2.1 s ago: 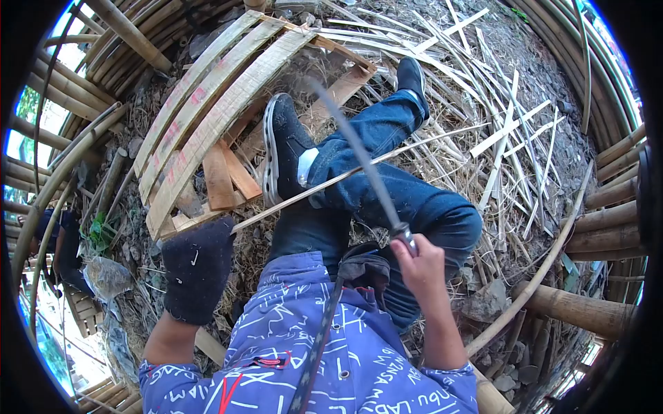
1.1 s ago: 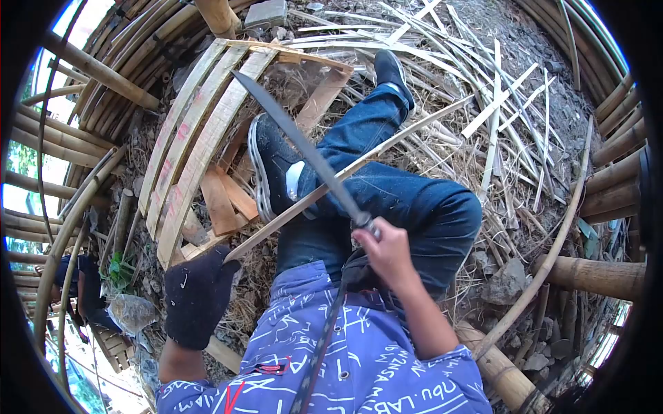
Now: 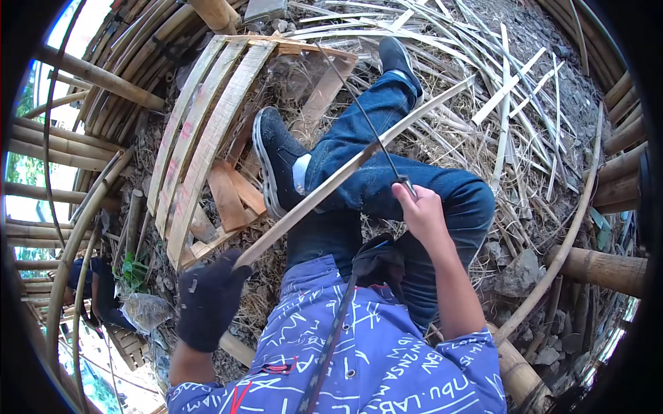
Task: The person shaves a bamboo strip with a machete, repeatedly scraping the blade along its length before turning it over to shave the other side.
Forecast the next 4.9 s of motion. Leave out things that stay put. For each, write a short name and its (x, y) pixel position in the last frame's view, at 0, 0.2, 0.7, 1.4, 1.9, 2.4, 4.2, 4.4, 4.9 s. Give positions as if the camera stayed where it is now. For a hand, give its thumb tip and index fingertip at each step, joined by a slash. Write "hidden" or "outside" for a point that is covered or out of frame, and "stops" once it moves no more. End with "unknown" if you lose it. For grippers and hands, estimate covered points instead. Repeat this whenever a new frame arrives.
long steel machete: (373, 129) (346, 137) (388, 128) (357, 145) (354, 145) (415, 128) (418, 155) (417, 151) (410, 157)
long flat bamboo strip: (357, 160) (356, 157) (353, 163) (318, 172) (318, 175) (246, 160) (94, 333) (95, 328) (127, 187)
left hand: (244, 272)/(239, 261) (232, 267)/(224, 257) (234, 271)/(226, 257) (214, 268)/(199, 246) (190, 258)/(183, 244) (119, 213)/(95, 214) unknown
right hand: (393, 184)/(402, 200) (387, 198)/(401, 209) (393, 183)/(404, 200) (373, 214)/(380, 233) (380, 231)/(383, 247) (420, 227)/(417, 244) (428, 240)/(426, 258) stops

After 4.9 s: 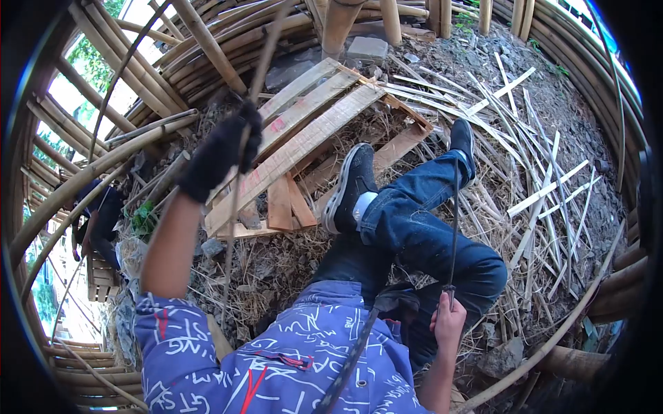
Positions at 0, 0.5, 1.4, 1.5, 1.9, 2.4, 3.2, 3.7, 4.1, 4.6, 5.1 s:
long steel machete: (456, 223) (464, 225) (466, 224) (467, 223) (459, 223) (433, 191) (448, 194) (465, 183) (382, 198) (450, 178) (412, 178)
long flat bamboo strip: (245, 140) (390, 205) (352, 231) (353, 231) (412, 240) (432, 238) (445, 247) (438, 240) (448, 228) (435, 227) (439, 212)
left hand: (247, 104)/(260, 123) (395, 210)/(393, 194) (315, 270)/(306, 273) (316, 266)/(310, 271) (356, 269)/(358, 272) (372, 271)/(372, 281) (375, 282)/(369, 284) (366, 276)/(364, 277) (379, 270)/(377, 268) (360, 265)/(358, 260) (390, 259)/(385, 266)
right hand: (444, 290)/(439, 306) (448, 292)/(442, 307) (448, 291)/(441, 304) (448, 290)/(441, 304) (445, 290)/(441, 303) (434, 282)/(441, 292) (447, 272)/(460, 277) (473, 259)/(486, 268) (427, 270)/(448, 273) (478, 252)/(495, 262) (423, 275)/(427, 281)

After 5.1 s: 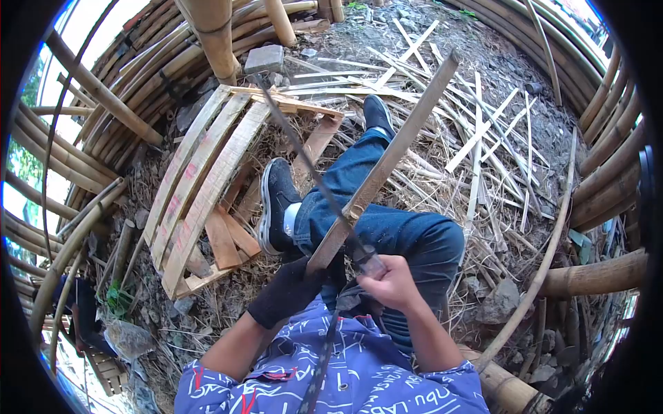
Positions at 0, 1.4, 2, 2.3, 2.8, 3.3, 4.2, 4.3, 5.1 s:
long steel machete: (319, 181) (361, 165) (391, 145) (354, 159) (366, 161) (356, 161) (341, 172) (345, 169) (380, 158)
left hand: (324, 269)/(324, 276) (318, 258)/(316, 254) (317, 258)/(316, 261) (312, 259)/(310, 257) (321, 267)/(319, 251) (314, 257)/(310, 243) (315, 254)/(313, 244) (314, 256)/(313, 245) (309, 247)/(315, 248)
right hand: (365, 271)/(373, 275) (381, 252)/(380, 253) (397, 249)/(400, 251) (392, 264)/(401, 260) (390, 260)/(399, 257) (390, 260)/(399, 254) (376, 271)/(384, 265) (380, 271)/(388, 264) (397, 266)/(403, 251)

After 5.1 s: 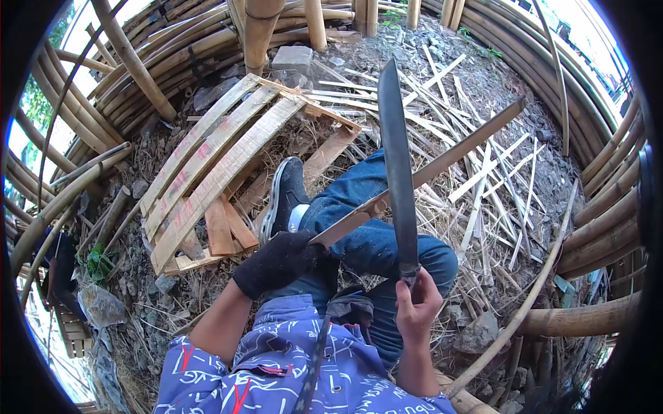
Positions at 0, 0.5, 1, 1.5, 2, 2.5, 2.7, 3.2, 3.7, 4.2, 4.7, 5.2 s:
long steel machete: (400, 176) (368, 179) (375, 179) (380, 184) (384, 180) (401, 172) (399, 169) (359, 172) (346, 202) (367, 213) (354, 207) (375, 199)
long flat bamboo strip: (378, 205) (370, 202) (376, 208) (379, 212) (384, 206) (389, 201) (390, 201) (400, 205) (418, 236) (411, 230) (420, 242) (381, 210)
left hand: (320, 247)/(323, 249) (325, 259)/(321, 257) (326, 263)/(322, 260) (328, 265)/(325, 259) (328, 265)/(329, 261) (332, 267)/(330, 261) (335, 267)/(334, 260) (344, 262)/(344, 268) (357, 288)/(356, 286) (348, 285)/(353, 282) (353, 288)/(357, 284) (334, 272)/(336, 271)
right hand: (398, 278)/(406, 266) (389, 281)/(403, 262) (394, 287)/(409, 268) (412, 282)/(426, 265) (409, 279)/(429, 261) (427, 268)/(450, 252) (436, 261)/(455, 249) (400, 265)/(421, 259) (415, 266)/(443, 256) (429, 270)/(458, 263) (423, 267)/(453, 260) (429, 259)/(456, 255)

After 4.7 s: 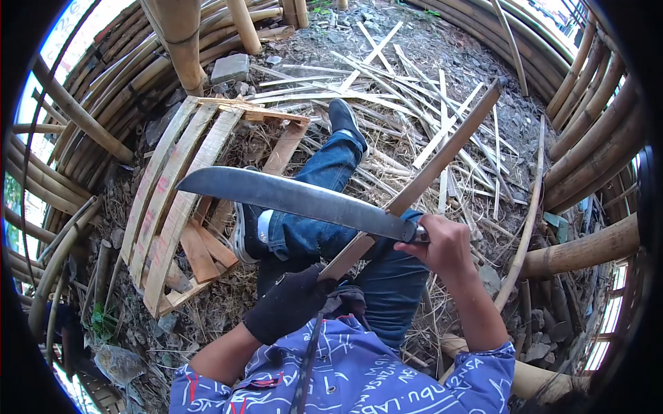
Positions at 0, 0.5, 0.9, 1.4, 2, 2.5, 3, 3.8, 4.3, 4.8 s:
long steel machete: (309, 202) (329, 188) (332, 184) (300, 188) (325, 181) (344, 158) (317, 192) (310, 208) (305, 190) (330, 166)
long flat bamboo strip: (383, 219) (335, 198) (351, 208) (352, 207) (363, 208) (359, 201) (362, 209) (367, 213) (355, 208) (357, 207)
left hand: (328, 283)/(331, 277) (304, 271)/(307, 270) (311, 279)/(312, 275) (312, 275)/(312, 278) (321, 278)/(323, 280) (320, 280)/(318, 285) (319, 282)/(318, 287) (331, 282)/(330, 283) (325, 276)/(322, 284) (321, 282)/(317, 289)
right hand: (394, 243)/(424, 229) (399, 234)/(428, 223) (399, 228)/(426, 220) (379, 239)/(406, 229) (394, 236)/(420, 228) (396, 232)/(422, 227) (397, 238)/(421, 229) (392, 251)/(417, 236) (376, 253)/(405, 244) (386, 239)/(411, 234)

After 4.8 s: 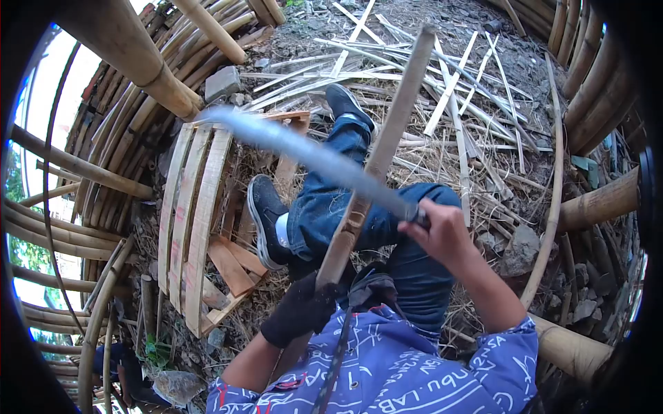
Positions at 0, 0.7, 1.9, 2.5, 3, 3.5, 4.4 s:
long steel machete: (323, 160) (302, 209) (337, 152) (322, 173) (321, 167) (359, 128) (335, 177)
long flat bamboo strip: (360, 197) (369, 203) (358, 204) (361, 202) (353, 206) (351, 215) (345, 209)
left hand: (336, 283)/(335, 289) (336, 284)/(336, 289) (331, 287)/(329, 292) (325, 294)/(324, 296) (320, 300)/(319, 302) (314, 307)/(314, 311) (324, 302)/(315, 306)
right hand: (398, 225)/(425, 214) (393, 232)/(421, 216) (398, 219)/(423, 208) (401, 213)/(426, 202) (398, 210)/(424, 201) (411, 188)/(431, 186) (394, 236)/(413, 238)

